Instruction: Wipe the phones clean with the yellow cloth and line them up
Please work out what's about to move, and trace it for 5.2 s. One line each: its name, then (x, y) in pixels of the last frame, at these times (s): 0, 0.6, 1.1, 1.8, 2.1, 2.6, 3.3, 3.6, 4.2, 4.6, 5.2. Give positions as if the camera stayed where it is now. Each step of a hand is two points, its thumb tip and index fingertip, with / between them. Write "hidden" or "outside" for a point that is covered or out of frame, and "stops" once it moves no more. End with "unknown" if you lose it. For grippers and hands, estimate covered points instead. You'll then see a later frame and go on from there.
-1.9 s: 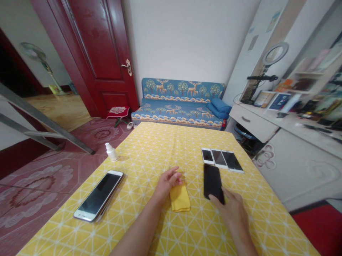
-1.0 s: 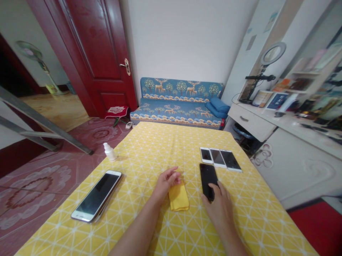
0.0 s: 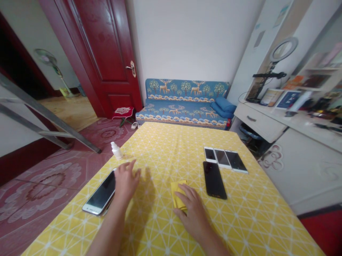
yellow cloth: (179, 193) (179, 193) (179, 193) (193, 188) (204, 183) (175, 195) (191, 185) (195, 182) (181, 196) (183, 196) (187, 189)
white phone with red-brown case: (105, 192) (115, 186) (136, 173) (172, 178) (180, 187) (179, 181) (185, 199) (184, 193) (183, 184) (174, 180) (179, 194)
left hand: (138, 169)/(136, 160) (126, 184)/(115, 172) (142, 174)/(131, 161) (169, 169)/(172, 171) (168, 172)/(182, 174) (171, 175)/(186, 184) (183, 188)/(190, 179) unknown
right hand: (178, 209)/(174, 194) (178, 207)/(175, 194) (178, 205)/(174, 196) (200, 188)/(197, 188) (210, 187)/(206, 185) (179, 209)/(174, 207) (191, 191)/(193, 178) (197, 191)/(194, 177) (188, 210)/(178, 204) (190, 209)/(179, 204) (196, 203)/(186, 193)

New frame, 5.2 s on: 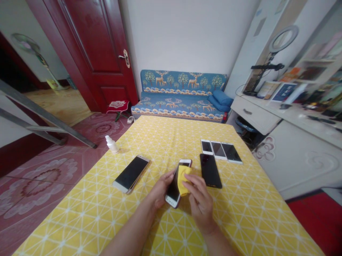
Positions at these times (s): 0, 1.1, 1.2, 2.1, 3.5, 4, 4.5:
yellow cloth: (184, 180) (197, 175) (194, 173) (168, 192) (182, 189) stops
white phone with red-brown case: (177, 184) (178, 187) (178, 187) (172, 175) (237, 181) (229, 176) (227, 173)
left hand: (177, 175)/(182, 169) (176, 176)/(192, 180) (177, 176)/(192, 179) (165, 169)/(184, 172) (179, 173)/(178, 165) (180, 174)/(180, 169) (180, 175)/(181, 169)
right hand: (193, 192)/(183, 184) (200, 178)/(196, 176) (197, 179)/(194, 172) (172, 205)/(162, 197) (245, 189)/(248, 189) (225, 186)/(230, 181) (224, 183)/(232, 176)

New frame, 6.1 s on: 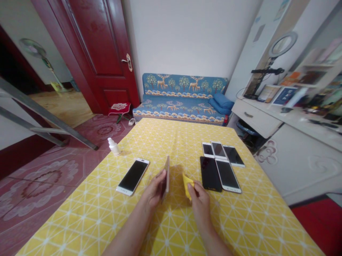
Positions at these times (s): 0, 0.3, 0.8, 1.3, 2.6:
yellow cloth: (188, 186) (193, 184) (169, 190) (193, 171) (179, 183)
gold phone: (166, 178) (170, 178) (174, 175) (181, 193) (169, 173)
left hand: (168, 171)/(170, 169) (167, 172)/(177, 172) (170, 170)/(185, 180) (179, 181)/(190, 189) (164, 170)/(175, 169)
right hand: (189, 183)/(187, 190) (195, 183)/(192, 185) (175, 204)/(165, 195) (194, 185)/(189, 173) (186, 197)/(176, 190)

